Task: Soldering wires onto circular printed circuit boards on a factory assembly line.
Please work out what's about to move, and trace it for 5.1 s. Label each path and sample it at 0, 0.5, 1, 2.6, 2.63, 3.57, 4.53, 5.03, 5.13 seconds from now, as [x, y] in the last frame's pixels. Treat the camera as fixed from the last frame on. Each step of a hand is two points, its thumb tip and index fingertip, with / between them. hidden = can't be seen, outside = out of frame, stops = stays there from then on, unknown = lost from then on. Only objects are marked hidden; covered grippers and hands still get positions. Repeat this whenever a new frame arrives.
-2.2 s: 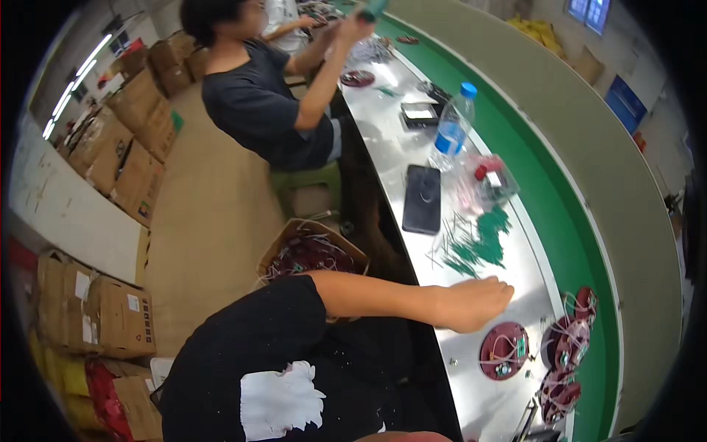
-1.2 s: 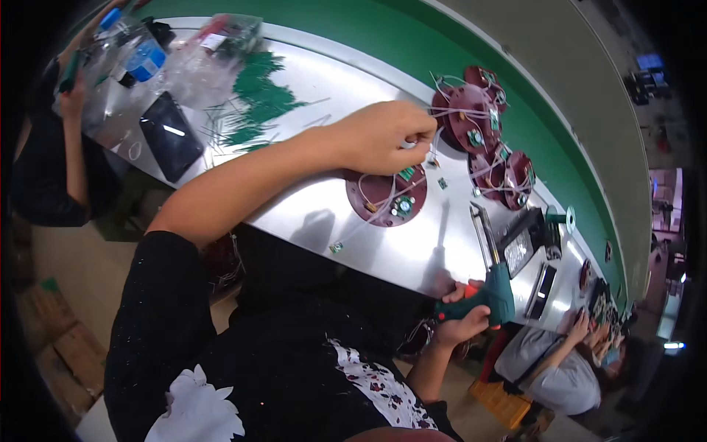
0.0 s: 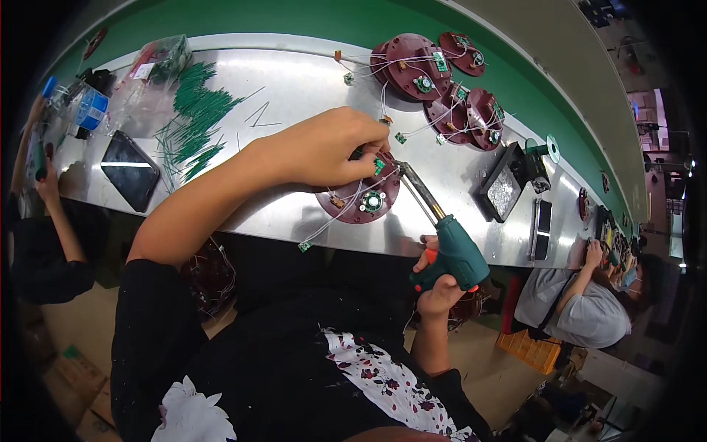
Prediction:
green soldering gun: [454, 248] [449, 250] [447, 250] [467, 261] [464, 258] [454, 260] [471, 257] [475, 252] [475, 251]
maroon disc with circuit boards: [358, 188] [358, 188] [358, 188] [358, 188] [358, 188] [358, 188] [363, 195] [361, 137] [338, 14]
left hand: [367, 162]/[371, 154] [366, 162]/[374, 153] [365, 164]/[367, 153] [383, 181]/[374, 173] [382, 181]/[374, 173] [384, 183]/[372, 176] [380, 203]/[380, 172] [349, 177]/[376, 129] [357, 104]/[362, 60]
right hand: [453, 281]/[439, 235] [441, 285]/[431, 240] [441, 286]/[431, 241] [467, 294]/[449, 248] [464, 293]/[446, 249] [447, 293]/[438, 249] [464, 291]/[447, 247] [468, 286]/[456, 244] [467, 284]/[454, 243]

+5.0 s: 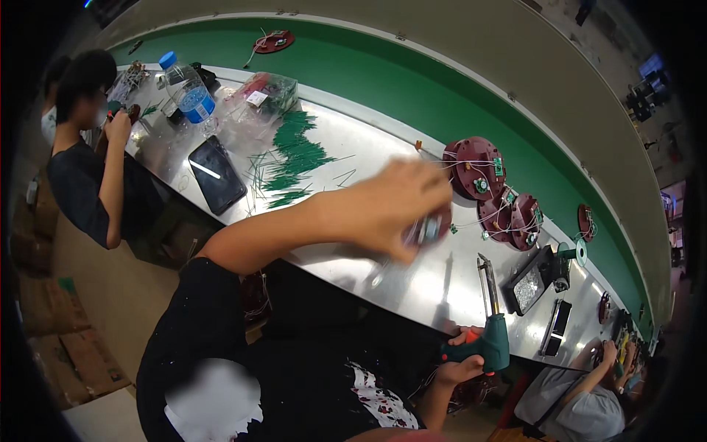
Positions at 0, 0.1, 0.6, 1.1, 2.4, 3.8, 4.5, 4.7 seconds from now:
green soldering gun: [493, 336] [493, 335] [494, 337] [504, 351] [498, 345] [459, 335] [453, 335] [452, 337]
maroon disc with circuit boards: [425, 221] [430, 115] [432, 71] stops
maroon disc with circuit boards: [478, 168] [478, 168] [478, 168] [492, 167] [389, 266] stops
left hand: [408, 251]/[437, 217] [429, 194]/[441, 160] [435, 217]/[439, 181] [473, 209]/[494, 144] [326, 190]/[322, 188] [408, 241]/[452, 227] [408, 245]/[453, 234] [407, 246]/[454, 235]
right hand: [480, 363]/[478, 328] [479, 361]/[476, 326] [483, 362]/[481, 327] [496, 373]/[485, 335] [487, 369]/[481, 331] [446, 358]/[442, 321] [437, 355]/[437, 324] [432, 355]/[434, 326]

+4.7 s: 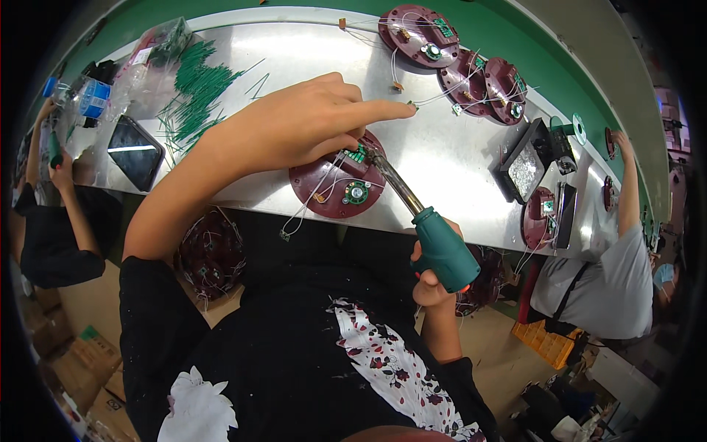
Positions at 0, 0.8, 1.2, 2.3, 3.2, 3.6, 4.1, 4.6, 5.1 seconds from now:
green soldering gun: [442, 244] [459, 250] [464, 246] [450, 240] [457, 240] [461, 242] [487, 252] [505, 285] [518, 315]
maroon disc with circuit boards: [338, 175] [338, 175] [338, 175] [338, 175] [338, 175] [342, 178] [349, 121] outside outside
maroon disc with circuit boards: outside outside outside outside outside outside outside outside [496, 44]
left hand: [353, 142]/[410, 113] [342, 136]/[393, 107] [329, 139]/[329, 128] [365, 159]/[355, 153] [363, 160]/[355, 153] [357, 169]/[352, 151] [327, 151]/[361, 52] [439, 5]/outside [491, 54]/[500, 17]
right hand: [420, 274]/[419, 233] [443, 281]/[428, 236] [449, 286]/[437, 229] [441, 274]/[444, 216] [444, 273]/[443, 223] [446, 273]/[442, 225] [481, 288]/[461, 233] [496, 316]/[481, 260] [510, 339]/[500, 286]

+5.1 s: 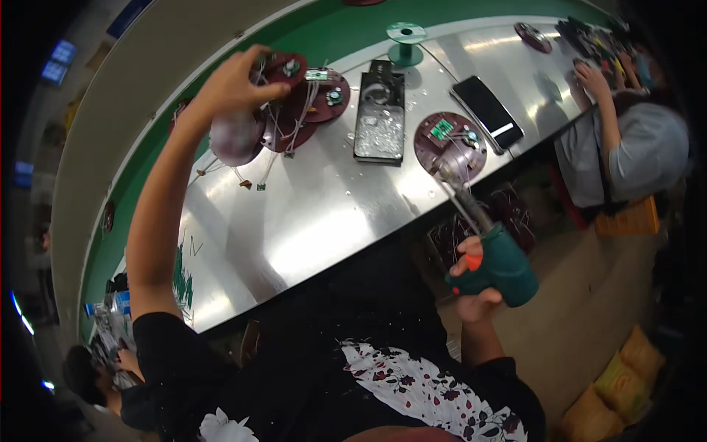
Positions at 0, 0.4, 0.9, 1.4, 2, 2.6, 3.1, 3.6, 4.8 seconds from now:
green soldering gun: [504, 261] [561, 272] [575, 273] [553, 192] [566, 223] [461, 230] [407, 217] [409, 203] [312, 217]
maroon disc with circuit boards: [279, 75] [292, 111] stops
maroon disc with circuit boards: [450, 148] [450, 148] [470, 207] [142, 348] [138, 322] [140, 340] stops
maroon disc with circuit boards: [108, 215] [108, 215] [108, 215] [108, 215] [108, 215] [108, 215] [133, 176] [140, 158] [229, 272]
left hand: [282, 86]/[267, 52] [406, 187]/[412, 149] [460, 191]/[456, 178] [129, 350]/[140, 349] [132, 325]/[134, 329] [150, 252]/[146, 250] [141, 177]/[121, 182] [150, 165]/[139, 161] [205, 247]/[199, 243]
right hand: [501, 298]/[469, 245] [553, 309]/[529, 248] [583, 292]/[559, 247] [566, 240]/[539, 200] [566, 252]/[530, 207] [467, 272]/[433, 220] [412, 257]/[395, 222] [413, 237]/[393, 209] [314, 245]/[309, 228]

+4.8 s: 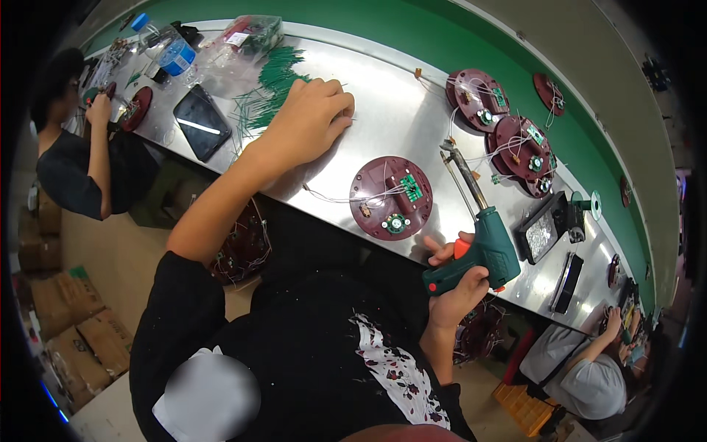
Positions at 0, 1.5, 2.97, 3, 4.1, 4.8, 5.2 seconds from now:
green soldering gun: [493, 243] [476, 276] [511, 281] [510, 283] [508, 283] [485, 275] [481, 277]
left hand: [347, 119]/[347, 110] [423, 174]/[422, 159] [440, 183]/[443, 169] [440, 183]/[442, 168] [430, 188]/[422, 179] [420, 188]/[420, 177] [420, 188]/[420, 176]
right hand: [490, 270]/[463, 233] [463, 306]/[458, 262] [502, 302]/[492, 265] [501, 306]/[491, 268] [499, 312]/[486, 262] [475, 302]/[464, 265] [471, 299]/[458, 274]

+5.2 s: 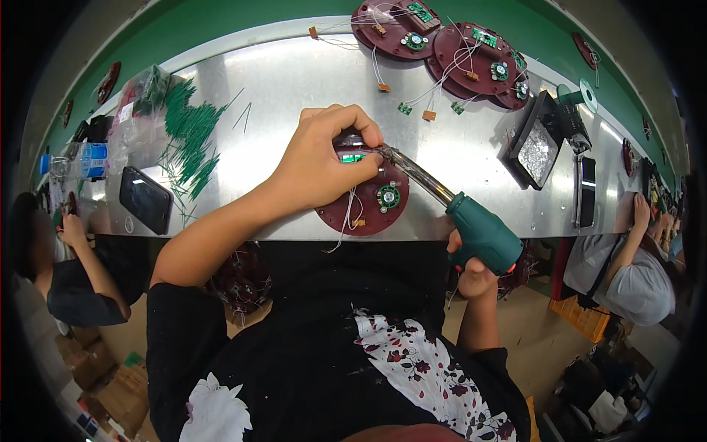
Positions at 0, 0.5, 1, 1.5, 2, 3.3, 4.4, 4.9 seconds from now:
green soldering gun: [479, 230] [489, 229] [481, 232] [477, 234] [489, 234] [504, 229] [500, 228] [499, 217]
left hand: [370, 159]/[364, 147] [370, 158]/[363, 146] [366, 159]/[365, 146] [364, 159]/[365, 146] [365, 159]/[364, 145] [372, 161]/[371, 144] [345, 177]/[353, 136] outside
right hand: [472, 264]/[455, 232] [489, 273]/[460, 216] [475, 265]/[455, 233] [467, 265]/[451, 233] [480, 270]/[457, 231] [497, 274]/[479, 204] [499, 273]/[465, 220] [497, 269]/[468, 211]

